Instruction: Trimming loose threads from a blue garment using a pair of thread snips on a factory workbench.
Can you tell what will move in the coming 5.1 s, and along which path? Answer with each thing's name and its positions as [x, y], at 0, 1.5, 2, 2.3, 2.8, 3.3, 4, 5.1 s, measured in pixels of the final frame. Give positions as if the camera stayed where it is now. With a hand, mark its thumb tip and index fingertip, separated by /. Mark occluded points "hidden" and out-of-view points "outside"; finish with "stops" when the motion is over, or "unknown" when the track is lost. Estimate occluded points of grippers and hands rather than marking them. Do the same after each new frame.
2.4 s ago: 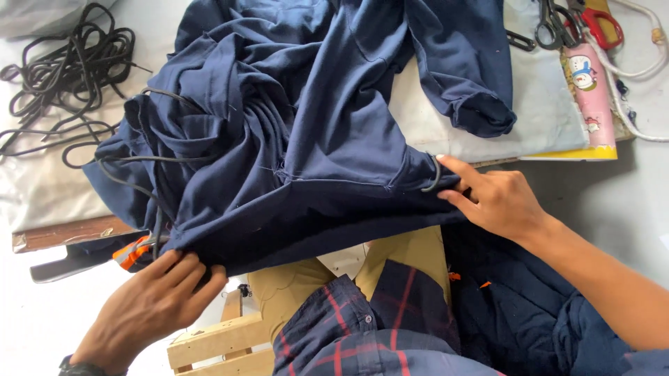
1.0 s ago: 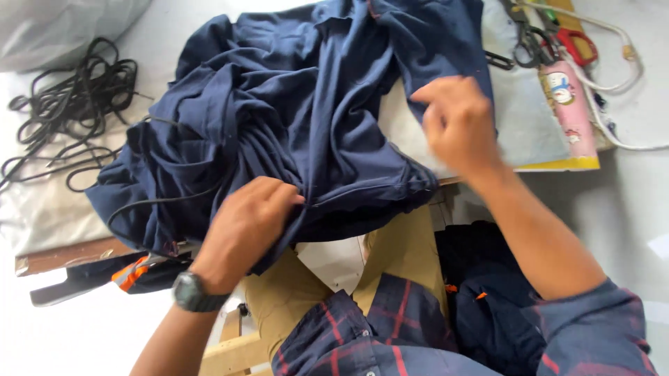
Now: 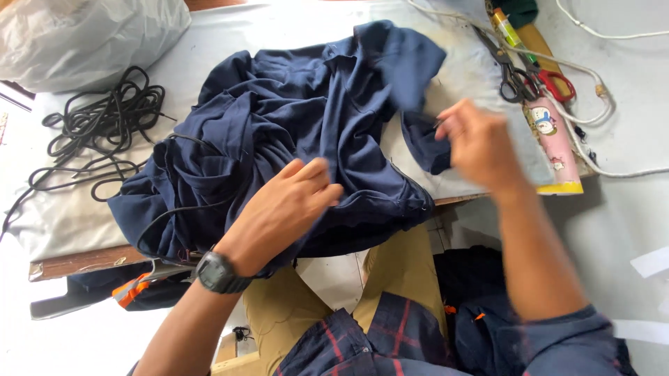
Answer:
navy blue hooded garment: [287, 141] [299, 132] [302, 132] [301, 128] [303, 130] [290, 144] [285, 145] [283, 151]
black thread snips: hidden [344, 199] [342, 196] [344, 197] [347, 196] [367, 186] [311, 198] [341, 191]
left hand: [331, 198]/[326, 204] [332, 171]/[292, 185] [339, 172]/[306, 186] [340, 170]/[307, 184] [343, 169]/[315, 180] [328, 293]/[369, 261] [261, 186]/[257, 191] [292, 234]/[280, 207]
right hand: [456, 116]/[447, 118] [330, 204]/[331, 189] [322, 195]/[327, 192] [323, 191]/[324, 184] [330, 194]/[331, 186] [356, 192]/[356, 176] [312, 204]/[309, 188] [334, 200]/[332, 183]

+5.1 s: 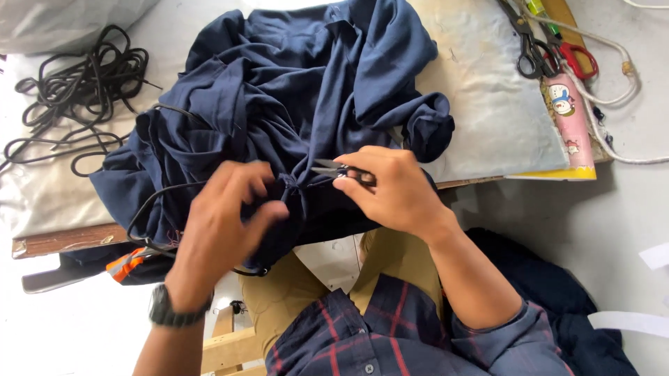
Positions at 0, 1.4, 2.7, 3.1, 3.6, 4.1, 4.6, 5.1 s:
navy blue hooded garment: [282, 125] [282, 124] [282, 126] [285, 130] [292, 125] [293, 125] [296, 120] [298, 119]
black thread snips: [344, 172] [294, 159] [362, 178] [452, 133] [433, 172] [438, 181] [404, 204] [393, 197]
left hand: [290, 217]/[278, 188] [262, 163]/[262, 174] [310, 228]/[293, 240] [290, 193]/[278, 186] [279, 161]/[279, 173] [388, 181]/[385, 183] [379, 169]/[369, 174] [386, 170]/[377, 177]
right hand: [337, 181]/[335, 163] [297, 166]/[296, 164] [356, 184]/[353, 171] [441, 133]/[440, 122] [421, 171]/[422, 162] [427, 180]/[431, 170] [397, 206]/[403, 194] [384, 198]/[389, 183]

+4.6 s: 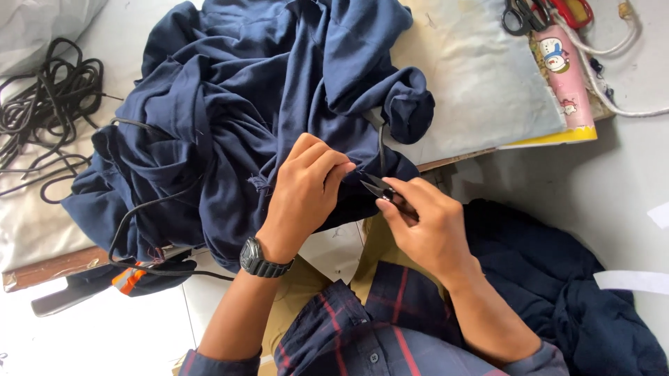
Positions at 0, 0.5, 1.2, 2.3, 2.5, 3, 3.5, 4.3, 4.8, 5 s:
black thread snips: [388, 193] [376, 187] [426, 178] [377, 184] [423, 174] [414, 184] [383, 190] [384, 191] [403, 183] [391, 186]
left hand: [356, 160]/[347, 167] [361, 162]/[354, 170] [364, 180]/[370, 169] [351, 163]/[350, 175] [370, 229]/[360, 235] [367, 171]/[364, 170] [353, 168]/[352, 172] [355, 174]/[353, 178] [350, 187]/[340, 189] [353, 170]/[350, 164]
right hand: [381, 197]/[386, 183] [366, 189]/[370, 174] [410, 175]/[419, 163] [372, 186]/[374, 174] [408, 175]/[415, 163] [403, 181]/[410, 168] [380, 195]/[383, 178] [379, 195]/[383, 181] [394, 189]/[397, 172] [384, 189]/[388, 173]

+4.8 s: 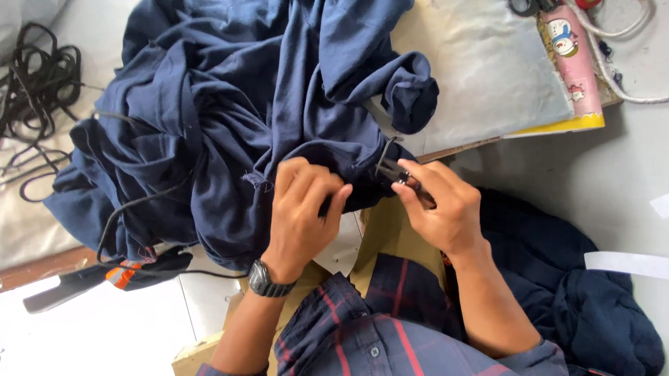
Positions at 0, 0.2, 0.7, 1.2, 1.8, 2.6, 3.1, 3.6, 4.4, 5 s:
black thread snips: [405, 179] [392, 181] [375, 178] [376, 182] [374, 180] [366, 178] [362, 179] [358, 176] [393, 182] [372, 187]
left hand: [350, 184]/[339, 186] [352, 166]/[349, 159] [343, 159]/[346, 166] [344, 162]/[345, 167] [346, 163]/[346, 168] [341, 161]/[344, 164] [335, 158]/[337, 167] [340, 160]/[342, 167] [350, 180]/[327, 175] [324, 185]/[325, 188]
right hand: [395, 185]/[398, 166] [385, 185]/[388, 168] [372, 185]/[374, 168] [373, 185]/[370, 173] [371, 185]/[371, 171] [364, 183]/[364, 168] [366, 186]/[364, 163] [361, 182]/[355, 165] [385, 183]/[391, 164] [373, 191]/[371, 175]

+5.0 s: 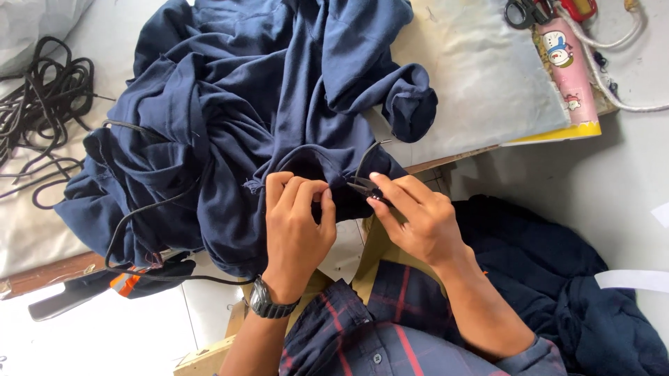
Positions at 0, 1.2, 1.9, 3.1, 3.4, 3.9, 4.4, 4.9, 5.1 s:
navy blue hooded garment: [253, 123] [249, 124] [248, 124] [251, 127] [251, 129] [254, 122] [264, 120] stops
black thread snips: [373, 191] [343, 205] [372, 209] [356, 200] [309, 191] [329, 166] [425, 129] [376, 166] [341, 148]
left hand: [326, 190]/[327, 192] [324, 208]/[326, 216] [336, 188]/[335, 188] [269, 183]/[243, 177] [238, 181]/[242, 182] [301, 184]/[306, 187] [280, 174]/[264, 162] [240, 152]/[216, 111] [199, 144]/[176, 123]
right hand: [374, 195]/[372, 179] [350, 210]/[340, 217] [371, 215]/[362, 213] [346, 208]/[343, 193] [304, 197]/[300, 177] [339, 157]/[327, 157] [415, 120]/[408, 123] [356, 152]/[357, 127] [346, 141]/[337, 129]

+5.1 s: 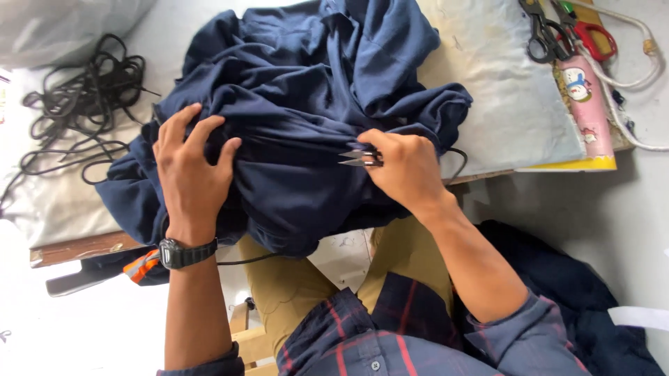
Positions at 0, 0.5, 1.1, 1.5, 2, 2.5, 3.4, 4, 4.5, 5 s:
navy blue hooded garment: [298, 131] [309, 124] [354, 114] [355, 115] [348, 121] [364, 120] [364, 119] [359, 116] [304, 108] [329, 94]
black thread snips: [364, 159] [516, 83] [570, 12] [506, 6] [464, 141] [523, 49] [541, 37] [467, 145] outside outside
loose black drawstring cord: [91, 170] [91, 170] [91, 170] [91, 170] [91, 170] [91, 170] [112, 203] stops
left hand: [235, 142]/[218, 121] [182, 139]/[176, 130] [209, 161]/[215, 174] [294, 173]/[279, 158] [141, 84]/[162, 109] [259, 137]/[223, 104] [78, 121]/[25, 118] [371, 170]/[322, 132] unknown
right hand: [368, 153]/[362, 141] [492, 81]/[501, 74] [547, 8]/[555, 7] [476, 8]/[487, 0] [459, 150]/[451, 139] [493, 66]/[487, 66] [511, 50]/[514, 44] [439, 158]/[463, 156] [645, 81]/[637, 76] outside

